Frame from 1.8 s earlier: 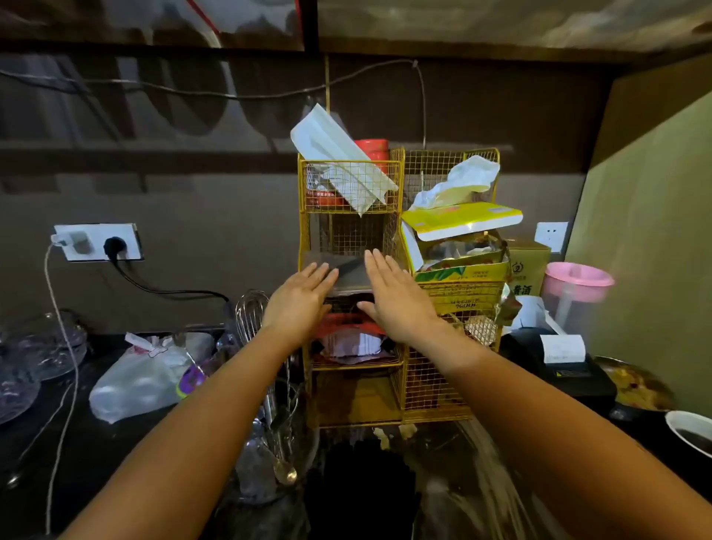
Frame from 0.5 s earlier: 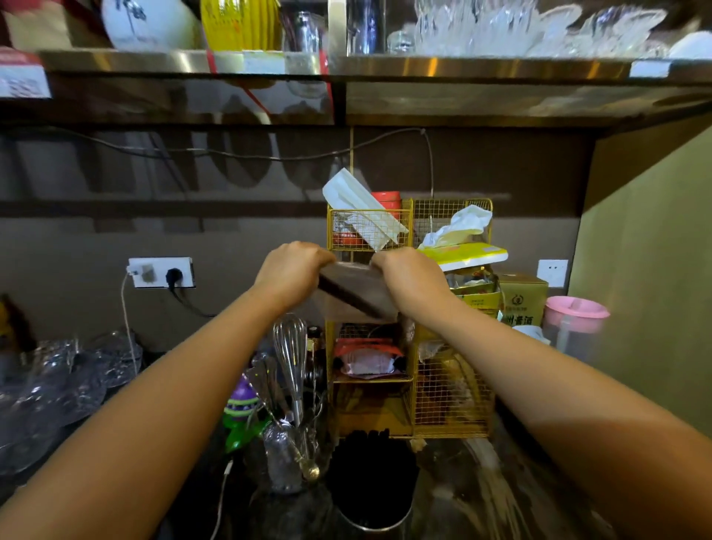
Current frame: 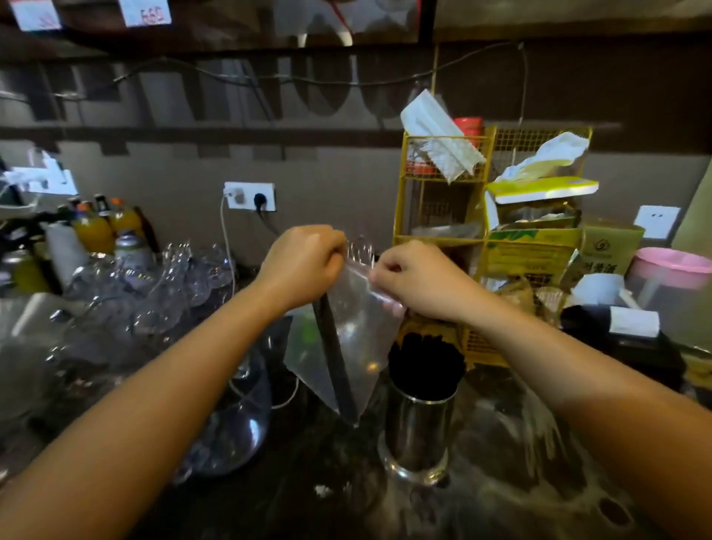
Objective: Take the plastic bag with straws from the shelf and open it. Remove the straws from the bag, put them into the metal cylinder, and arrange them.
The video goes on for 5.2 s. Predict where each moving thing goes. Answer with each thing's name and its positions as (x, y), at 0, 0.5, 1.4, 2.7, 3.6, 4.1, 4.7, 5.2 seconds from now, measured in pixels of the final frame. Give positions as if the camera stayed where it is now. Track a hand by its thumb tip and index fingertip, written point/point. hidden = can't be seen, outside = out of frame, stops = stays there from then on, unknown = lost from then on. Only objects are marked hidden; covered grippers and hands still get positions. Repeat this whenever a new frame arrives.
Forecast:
clear plastic zip bag: (339, 340) (353, 519) (352, 524) (344, 456) (339, 422) (360, 426) (366, 336) (415, 282)
bundle of black straws: (333, 351) (340, 531) hidden (347, 473) (346, 403) (361, 411) (370, 315) (419, 273)
left hand: (339, 245)/(339, 254) (331, 413)/(333, 424) (371, 430)/(370, 476) (327, 421)/(326, 459) (315, 368)/(322, 373) (374, 397)/(396, 389) (349, 313)/(363, 322) (414, 280)/(416, 275)
right hand: (370, 270)/(376, 295) (344, 454)/(367, 470) (342, 463)/(359, 475) (361, 422)/(371, 449) (376, 416)/(362, 403) (373, 387)/(345, 396) (393, 344)/(377, 317) (435, 290)/(426, 278)

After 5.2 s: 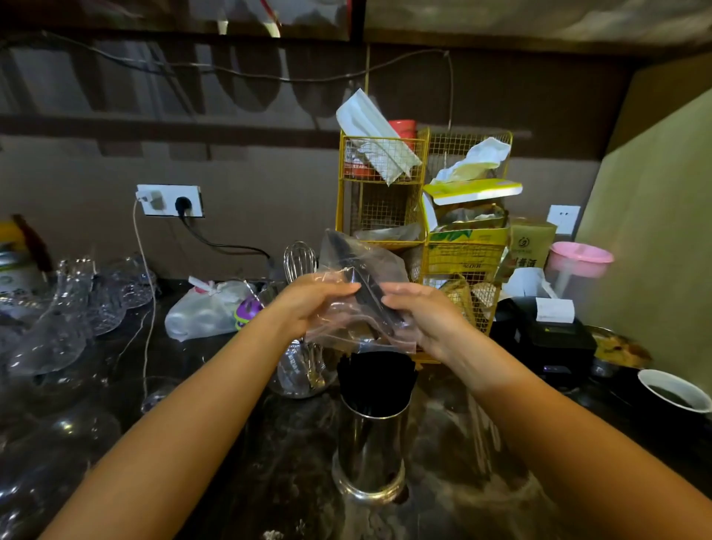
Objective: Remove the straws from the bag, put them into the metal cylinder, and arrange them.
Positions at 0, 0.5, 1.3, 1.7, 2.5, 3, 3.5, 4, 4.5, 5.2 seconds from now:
clear plastic zip bag: (360, 294) (369, 300) (375, 283) (336, 264) (266, 453) (283, 538) (282, 531) stops
left hand: (359, 292)/(361, 287) (358, 318)/(363, 295) (357, 308)/(365, 288) (299, 289)/(308, 287) (228, 489)/(215, 480) outside/(250, 534) outside/(249, 536) outside/(254, 532) outside/(249, 507) (353, 377)/(341, 332)
right hand: (382, 301)/(371, 289) (384, 323)/(383, 309) (391, 308)/(389, 299) (367, 298)/(361, 290) (296, 474)/(314, 414) outside/(313, 520) outside/(316, 522) outside/(314, 520) outside/(320, 505) (363, 391)/(372, 338)

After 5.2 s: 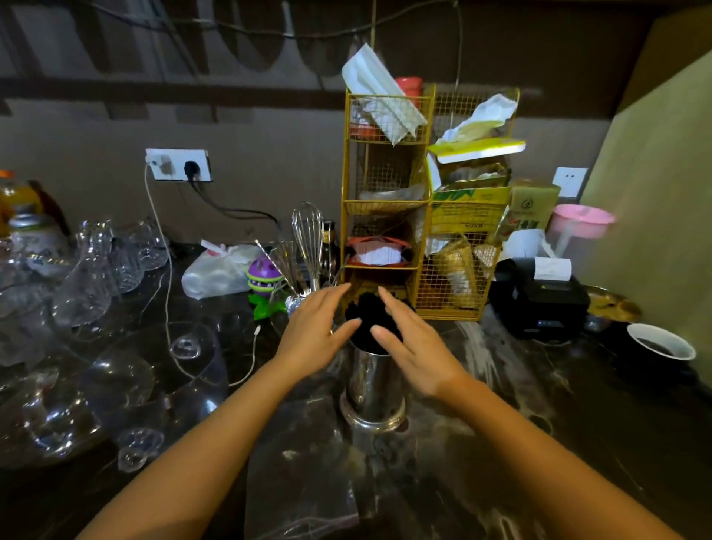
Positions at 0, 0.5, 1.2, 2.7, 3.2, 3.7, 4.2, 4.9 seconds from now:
pair of black straws: hidden hidden hidden (410, 220) (381, 207) (377, 232) (384, 281) hidden
left hand: (359, 317)/(348, 279) (399, 311)/(397, 291) (391, 289)/(397, 281) (412, 193)/(407, 209) (366, 199)/(378, 197) (385, 221)/(393, 220) (393, 293)/(387, 298) (368, 326)/(374, 315)
right hand: (368, 325)/(376, 283) (407, 306)/(403, 281) (399, 305)/(399, 303) (422, 176)/(422, 168) (452, 211)/(458, 207) (398, 262)/(398, 245) (378, 255)/(373, 227) (382, 307)/(374, 298)

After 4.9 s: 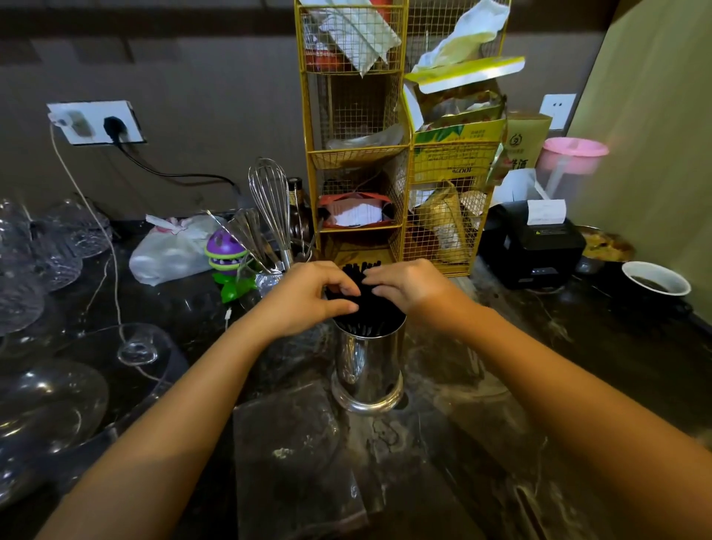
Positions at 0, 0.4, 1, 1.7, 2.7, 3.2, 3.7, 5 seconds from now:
small bunch of black straws: hidden hidden (376, 308) (430, 189) (350, 196) (370, 252) hidden hidden
left hand: (357, 307)/(363, 292) (375, 335)/(382, 307) (381, 308)/(379, 303) (399, 219)/(400, 232) (341, 141)/(357, 136) (389, 242)/(401, 241) (383, 300)/(378, 290) (334, 317)/(336, 309)
right hand: (371, 282)/(360, 270) (382, 325)/(378, 305) (366, 317)/(367, 318) (446, 149)/(444, 150) (380, 248)/(369, 252) (370, 198)/(353, 147) (380, 317)/(370, 285) (344, 323)/(354, 312)

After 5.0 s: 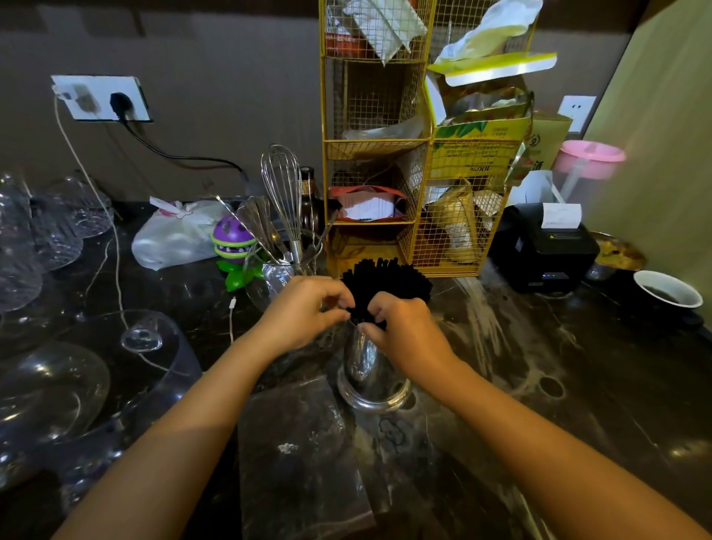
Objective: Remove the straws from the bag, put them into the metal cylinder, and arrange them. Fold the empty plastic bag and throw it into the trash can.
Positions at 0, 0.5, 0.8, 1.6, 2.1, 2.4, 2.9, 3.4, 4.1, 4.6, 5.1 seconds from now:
pair of black straws: hidden hidden (375, 268) (468, 168) (365, 195) (368, 184) (383, 245) hidden hidden hidden hidden
left hand: (348, 313)/(351, 305) (354, 299)/(360, 291) (367, 259)/(377, 247) (439, 230)/(446, 258) (357, 160)/(381, 145) (378, 157)/(405, 162) (404, 257)/(419, 261) (390, 305)/(393, 254) (349, 316)/(331, 245) (241, 517)/(247, 443) (257, 517)/(269, 485)
right hand: (360, 320)/(369, 309) (368, 309)/(364, 298) (372, 279)/(369, 267) (508, 118)/(500, 125) (430, 250)/(437, 242) (413, 243)/(407, 231) (352, 235)/(344, 158) (363, 315)/(373, 259) (318, 332)/(320, 254) (334, 485)/(311, 420) (352, 502)/(329, 470)

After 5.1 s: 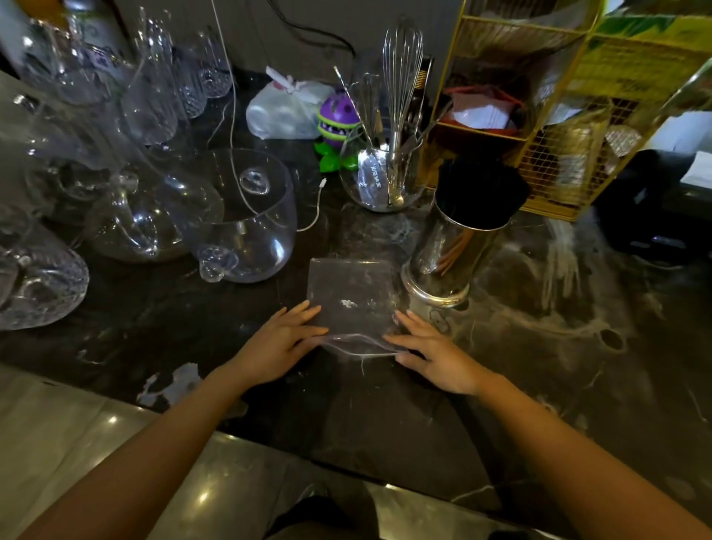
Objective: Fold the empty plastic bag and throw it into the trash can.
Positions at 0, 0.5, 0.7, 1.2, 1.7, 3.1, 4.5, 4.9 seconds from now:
clear plastic zip bag: (356, 306) (354, 306) (347, 307) (342, 302) (342, 298) (346, 333) outside outside
left hand: (320, 337)/(331, 322) (318, 297)/(322, 316) (312, 295)/(313, 313) (308, 298)/(302, 290) (328, 322)/(335, 300) (319, 334)/(329, 322) outside outside
right hand: (394, 354)/(380, 329) (390, 295)/(391, 306) (380, 287)/(382, 299) (370, 280)/(385, 272) (362, 320)/(353, 286) (373, 334)/(376, 323) outside outside

